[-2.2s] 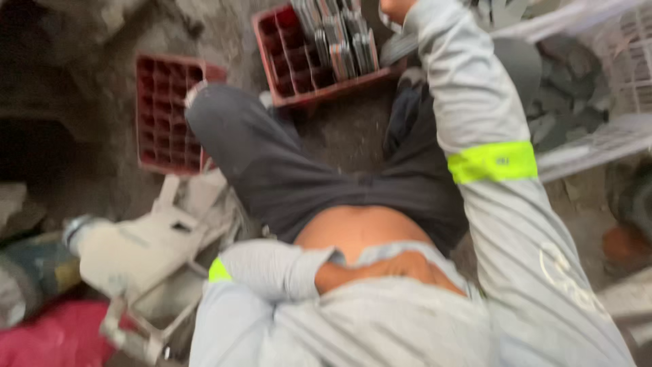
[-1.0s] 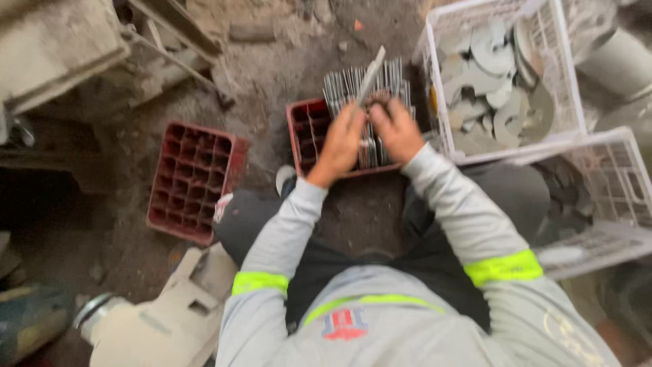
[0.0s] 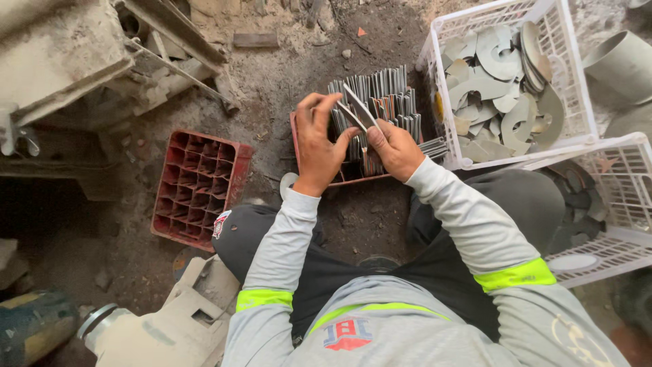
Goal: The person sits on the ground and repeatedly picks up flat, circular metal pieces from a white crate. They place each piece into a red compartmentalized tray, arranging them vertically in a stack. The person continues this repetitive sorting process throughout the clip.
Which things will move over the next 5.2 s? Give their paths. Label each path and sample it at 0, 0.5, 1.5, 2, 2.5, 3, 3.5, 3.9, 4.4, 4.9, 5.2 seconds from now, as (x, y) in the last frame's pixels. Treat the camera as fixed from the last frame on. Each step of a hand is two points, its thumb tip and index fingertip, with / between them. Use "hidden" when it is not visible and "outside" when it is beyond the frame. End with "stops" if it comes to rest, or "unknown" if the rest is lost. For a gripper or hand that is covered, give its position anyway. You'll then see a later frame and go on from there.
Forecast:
bunch of grey curved metal plates: (358, 112) (347, 119) (343, 130) (353, 142) (372, 153) (331, 143) (352, 139) (340, 140) (350, 128) (335, 139) (345, 134)
orange curved metal plate: hidden hidden hidden (562, 211) (392, 124) (402, 83) (346, 149) (334, 146) (344, 133) hidden hidden
left hand: (353, 130)/(336, 100) (322, 105)/(333, 86) (320, 112)/(319, 91) (332, 122)/(330, 112) (348, 123)/(349, 119) (308, 114)/(312, 100) (326, 116)/(337, 99) (313, 111)/(325, 99) (332, 114)/(335, 90) (336, 128)/(329, 109) (347, 131)/(342, 113)
right hand: (368, 132)/(366, 142) (355, 157)/(362, 137) (630, 137)/(610, 151) (555, 204)/(570, 209) (434, 148)/(435, 134) (403, 112)/(400, 85) (357, 168)/(351, 134) (352, 170)/(345, 138) (357, 171)/(349, 127) (411, 122)/(410, 103) (401, 131)/(399, 115)

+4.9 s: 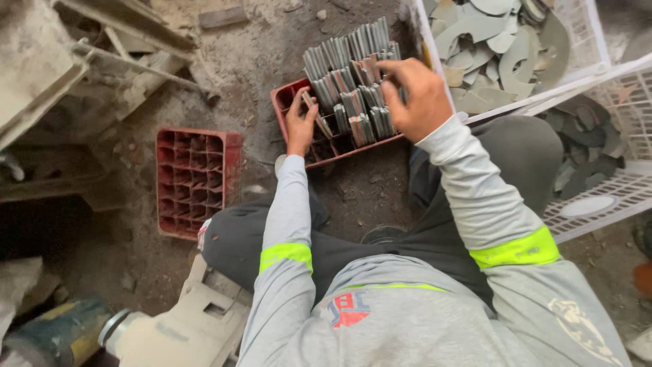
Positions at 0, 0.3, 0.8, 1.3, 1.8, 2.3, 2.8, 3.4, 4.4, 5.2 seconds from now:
bunch of grey curved metal plates: (317, 114) (328, 107) (340, 112) (341, 114) (342, 115) (342, 115) (342, 115) (342, 115) hidden hidden
bunch of grey curved metal plates: hidden hidden hidden hidden hidden hidden (443, 49) (459, 41) (306, 85) (322, 95)
left hand: (318, 102)/(307, 82) (331, 102)/(322, 83) (340, 122)/(336, 101) (334, 102)/(323, 81) (240, 103)/(241, 93) (305, 113)/(308, 97) (320, 119)/(319, 102) (321, 129)/(319, 110) (296, 95)/(301, 90) (333, 108)/(322, 94)
right hand: (386, 86)/(382, 64) (378, 96)/(373, 79) (375, 105)/(371, 86) (395, 92)/(398, 62) (557, 146)/(562, 152) (492, 54)/(501, 30) (483, 29)/(495, 7) (450, 62)/(466, 58) (391, 67)/(384, 55) (357, 107)/(344, 77)

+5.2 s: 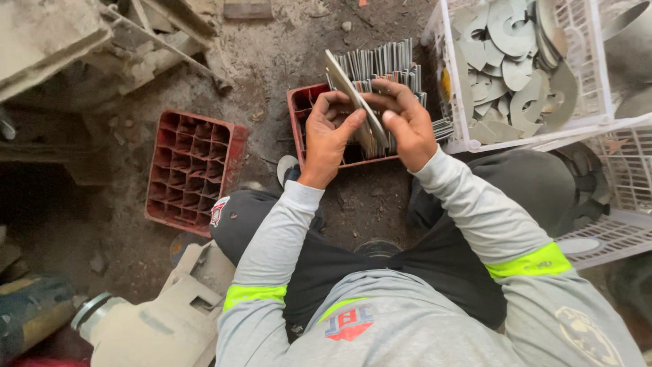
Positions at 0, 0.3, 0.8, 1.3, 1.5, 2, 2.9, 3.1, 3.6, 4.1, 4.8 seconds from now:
bunch of grey curved metal plates: (357, 100) (369, 79) (370, 95) (360, 86) (346, 101) (344, 102) (318, 115) (319, 118) (343, 119) (360, 127) (363, 136)
dark curved metal plate: hidden hidden hidden hidden hidden hidden hidden hidden (494, 175) (586, 183) (395, 107)
left hand: (363, 114)/(353, 99) (370, 119)/(363, 101) (344, 97)/(351, 87) (338, 91)/(350, 78) (326, 88)/(332, 66) (325, 89)/(333, 60) (286, 83)/(295, 69) (305, 89)/(308, 75) (337, 94)/(338, 80) (331, 100)/(332, 100) (324, 110)/(338, 99)
right hand: (387, 117)/(379, 86) (378, 105)/(384, 94) (405, 80)/(404, 77) (374, 108)/(372, 89) (363, 126)/(354, 95) (356, 146)/(346, 105) (581, 111)/(594, 87) (587, 152)/(590, 157) (475, 179)/(511, 174) (607, 184)/(610, 189) (412, 124)/(403, 103)

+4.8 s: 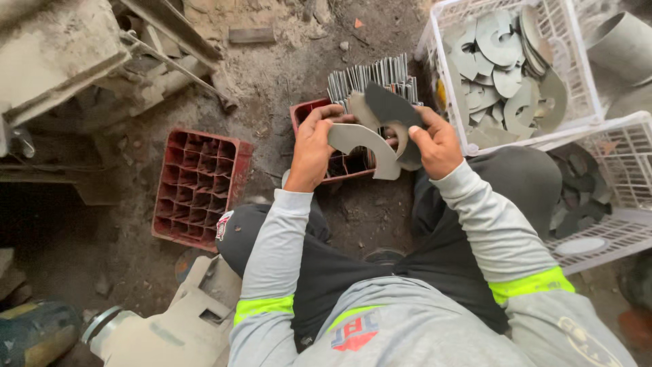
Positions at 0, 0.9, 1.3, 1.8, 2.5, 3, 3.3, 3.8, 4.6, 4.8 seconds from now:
bunch of grey curved metal plates: (367, 143) (367, 129) (365, 126) (337, 124) (353, 137) (361, 130) (359, 129) (358, 132) stops
dark curved metal plate: (395, 114) (367, 132) (360, 132) hidden hidden hidden hidden hidden hidden hidden
left hand: (328, 119)/(341, 109) (350, 111)/(354, 97) (343, 106)/(349, 88) (330, 106)/(329, 92) (349, 142)/(347, 125) (362, 135)/(356, 122) (359, 132)/(356, 122) (357, 130)/(357, 124) (279, 88)/(273, 75) (229, 121)/(226, 111)
right hand: (413, 129)/(403, 110) (377, 161)/(369, 125) (374, 165)/(366, 127) (417, 116)/(417, 93) (404, 124)/(403, 101) (400, 135)/(401, 107) (399, 136)/(398, 107) (397, 139)/(397, 115) (458, 135)/(465, 132) (578, 132)/(574, 138)

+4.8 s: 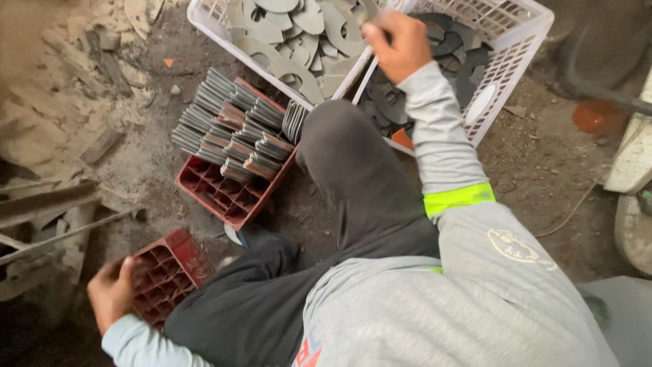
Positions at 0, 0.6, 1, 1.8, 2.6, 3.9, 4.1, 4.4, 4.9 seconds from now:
bunch of grey curved metal plates: hidden hidden hidden outside (227, 157) (196, 169) (191, 170) (190, 190) (184, 197)
left hand: (115, 257)/(108, 250) (112, 242)/(129, 242) (188, 225)/(181, 214) (196, 220)/(186, 208) (220, 193)/(231, 181) (173, 190)/(181, 175) (170, 188)/(176, 169) (162, 192)/(157, 166) (160, 200)/(153, 174)
right hand: (371, 42)/(376, 46) (399, 97)/(409, 98) (329, 22)/outside (298, 18)/outside (223, 149)/(208, 125) (206, 159)/(210, 156) (207, 180)/(194, 163) (215, 205)/(179, 190) (215, 212)/(181, 200)

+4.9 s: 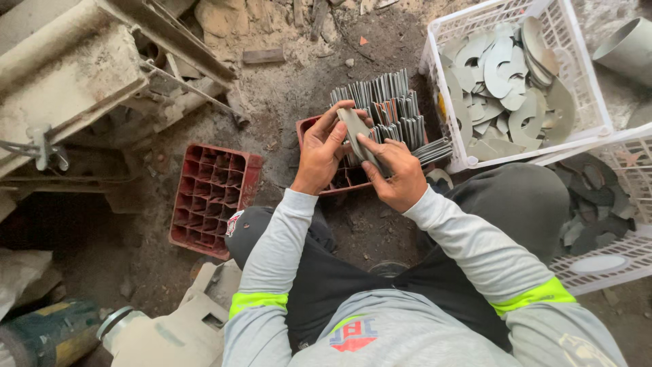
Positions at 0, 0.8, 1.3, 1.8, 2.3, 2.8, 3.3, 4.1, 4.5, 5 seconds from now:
bunch of grey curved metal plates: (359, 136) (336, 134) (321, 143) (339, 159) (357, 166) (356, 165) (359, 164) (351, 145) (350, 152) (351, 146)
dark curved metal plate: hidden hidden (507, 193) (507, 191) outside (375, 141) (369, 146) (353, 146) (347, 155) (348, 149)
left hand: (342, 124)/(352, 103) (312, 116)/(319, 95) (311, 122)/(309, 105) (333, 129)/(329, 121) (340, 133)/(338, 130) (337, 132)/(341, 127) (342, 133)/(347, 125) (333, 126)/(340, 111) (329, 127)/(338, 115) (332, 126)/(341, 108)
right hand: (365, 165)/(359, 136) (365, 163)/(361, 129) (564, 172)/(567, 175) (497, 200)/(529, 188) (644, 164)/(629, 169) (385, 152)/(377, 138) (377, 160)/(366, 144) (367, 175)/(356, 144) (368, 194)/(352, 148) (368, 194)/(352, 145)

